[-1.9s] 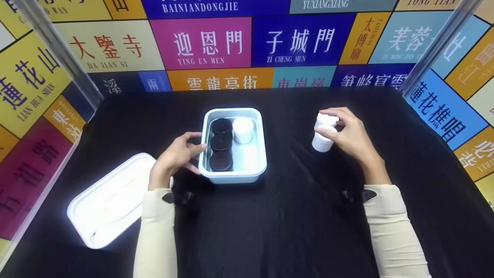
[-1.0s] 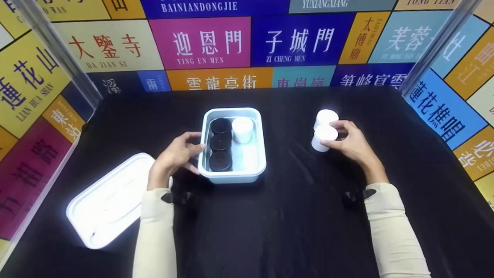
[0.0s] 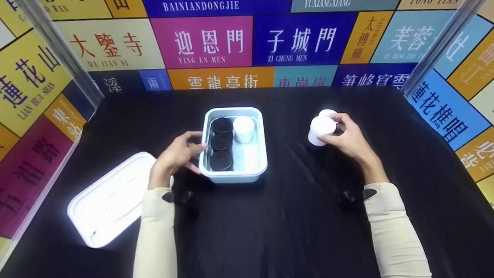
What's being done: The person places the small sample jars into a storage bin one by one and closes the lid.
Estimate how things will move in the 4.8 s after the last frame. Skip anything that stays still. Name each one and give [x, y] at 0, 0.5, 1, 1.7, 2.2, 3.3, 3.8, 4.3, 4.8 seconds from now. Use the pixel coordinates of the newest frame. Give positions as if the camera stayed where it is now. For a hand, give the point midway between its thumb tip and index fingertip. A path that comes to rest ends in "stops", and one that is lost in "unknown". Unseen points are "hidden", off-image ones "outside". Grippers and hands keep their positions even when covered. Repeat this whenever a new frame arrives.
small white sample jar: [321, 130] [314, 127] [299, 122] [273, 120] [257, 120] [244, 140] [243, 145] stops
right hand: [329, 124] [318, 120] [304, 115] [276, 115] [260, 115] [248, 136] [247, 141] [250, 132] [277, 116]

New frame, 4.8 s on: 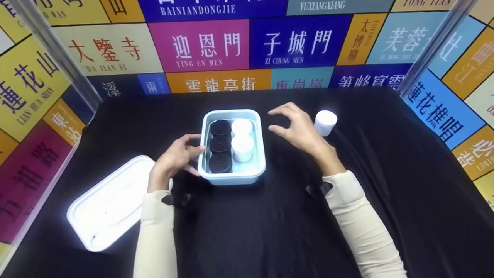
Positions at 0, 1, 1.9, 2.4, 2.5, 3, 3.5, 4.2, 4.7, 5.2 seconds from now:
small white sample jar: [325, 123] [325, 123] [324, 122] [322, 122] [320, 121] [315, 113] [303, 114] [279, 118] [261, 125] [248, 139]
right hand: [274, 117] [325, 108] [332, 116] [329, 115] [328, 114] [321, 106] [309, 108] [282, 111] [264, 119] [251, 135]

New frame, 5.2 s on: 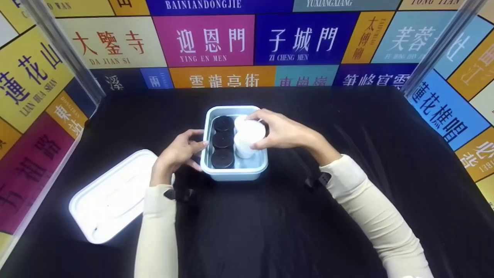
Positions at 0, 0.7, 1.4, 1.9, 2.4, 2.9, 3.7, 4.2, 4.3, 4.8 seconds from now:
small white sample jar: [252, 135] [246, 152] [245, 158] stops
white plastic bin lid: [120, 196] [120, 196] [120, 196] [120, 196] [120, 196] [120, 196] [131, 170] [157, 128] [167, 119] [213, 94]
left hand: [212, 135] [213, 134] [212, 135] [204, 135] [162, 138] [135, 149] [120, 135] [126, 103] [134, 99] [180, 83]
right hand: [254, 132] [251, 149] [251, 155] [226, 149] [195, 181] [182, 181] [177, 161] [203, 109] [216, 98] [263, 78]

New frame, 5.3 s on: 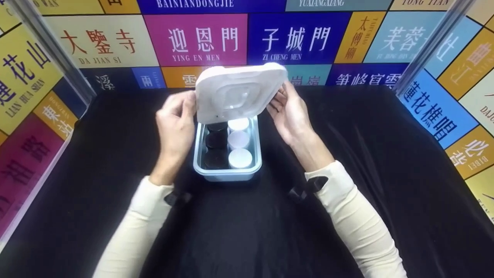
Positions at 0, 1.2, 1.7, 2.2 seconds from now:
white plastic bin lid: [237, 93] [230, 130] [227, 137] [227, 139]
left hand: [202, 92] [200, 114] [203, 118] [204, 118]
right hand: [282, 78] [267, 114] [262, 121] [260, 124]

